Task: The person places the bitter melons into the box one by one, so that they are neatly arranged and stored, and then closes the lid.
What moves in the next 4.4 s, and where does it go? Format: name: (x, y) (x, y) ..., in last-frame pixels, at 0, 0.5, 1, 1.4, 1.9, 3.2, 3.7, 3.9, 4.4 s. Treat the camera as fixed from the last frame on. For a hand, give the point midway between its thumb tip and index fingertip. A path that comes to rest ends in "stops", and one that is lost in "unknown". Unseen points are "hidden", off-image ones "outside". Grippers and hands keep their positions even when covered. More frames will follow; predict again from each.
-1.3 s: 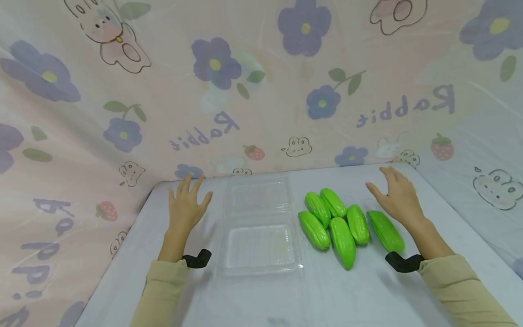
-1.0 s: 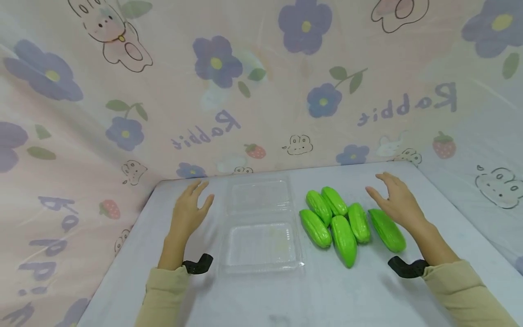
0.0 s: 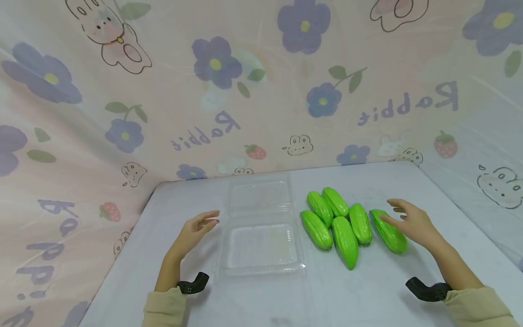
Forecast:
green bitter melon: (389, 232) (389, 232) (389, 231) (389, 231) (387, 223) (349, 224) (326, 228) (317, 229) (300, 233)
left hand: (219, 219) (222, 228) stops
right hand: (386, 210) (394, 221) (395, 225) (396, 224) (396, 218) (358, 218) (334, 223) (325, 224) (308, 226)

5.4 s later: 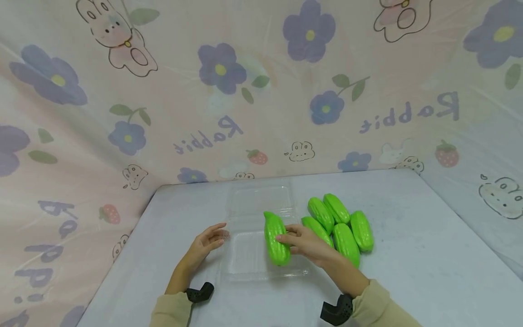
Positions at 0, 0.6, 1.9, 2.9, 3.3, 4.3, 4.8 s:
green bitter melon: (276, 239) (265, 240) (242, 247) (237, 252) stops
right hand: (281, 235) (268, 236) (244, 249) (242, 254) (249, 249) (271, 251) (285, 252)

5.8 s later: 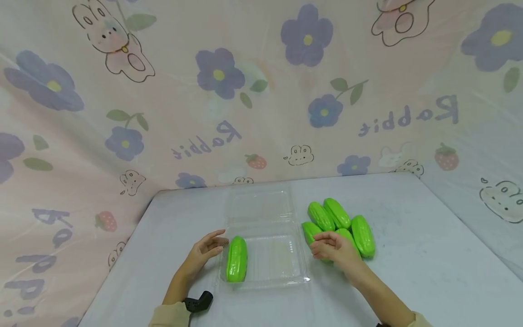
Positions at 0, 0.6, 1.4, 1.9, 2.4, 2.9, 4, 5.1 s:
green bitter melon: (363, 236) (363, 236) (363, 236) (363, 236) (363, 236) (363, 236) (362, 236) (352, 230)
right hand: (316, 242) (334, 235) (363, 224) (375, 221) (381, 223) (375, 227) (369, 232) (360, 228)

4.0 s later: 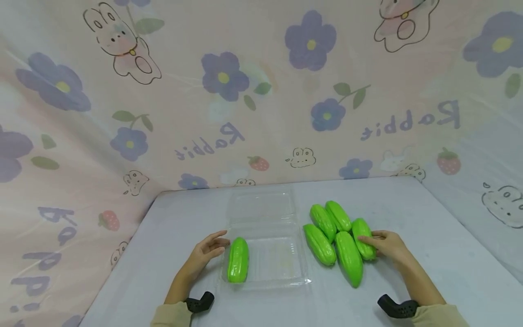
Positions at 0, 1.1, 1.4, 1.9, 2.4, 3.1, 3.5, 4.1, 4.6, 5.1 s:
green bitter melon: (364, 239) (354, 233) (340, 230) (326, 234) (313, 238) (298, 240) (290, 239) (282, 239) (276, 241) (272, 242)
right hand: (370, 235) (362, 230) (350, 230) (334, 232) (320, 236) (305, 237) (296, 236) (287, 237) (281, 239) (277, 242)

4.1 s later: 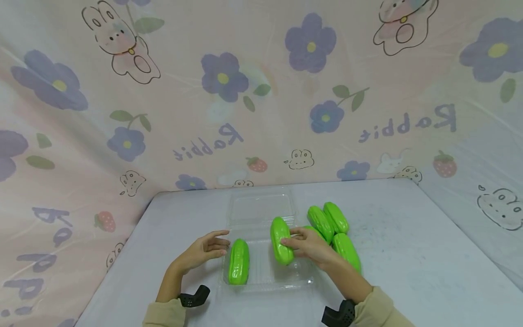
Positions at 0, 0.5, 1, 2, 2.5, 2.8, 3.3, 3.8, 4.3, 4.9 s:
green bitter melon: (281, 241) (275, 242) (271, 244) (266, 257) (264, 260) (263, 261) (258, 262) stops
right hand: (286, 238) (280, 241) (276, 244) (269, 254) (268, 259) (267, 261) (262, 263) (264, 263) (268, 264) (270, 265)

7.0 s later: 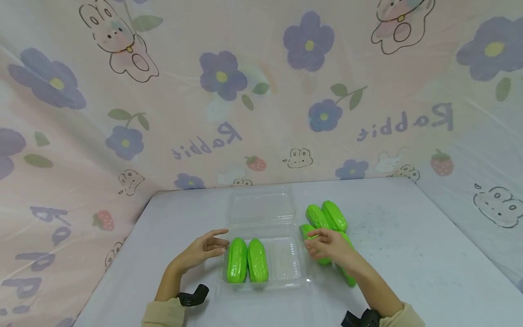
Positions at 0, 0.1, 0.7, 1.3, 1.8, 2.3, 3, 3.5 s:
right hand: (309, 241) (312, 239) (325, 235) (338, 232) (343, 232) (347, 239) stops

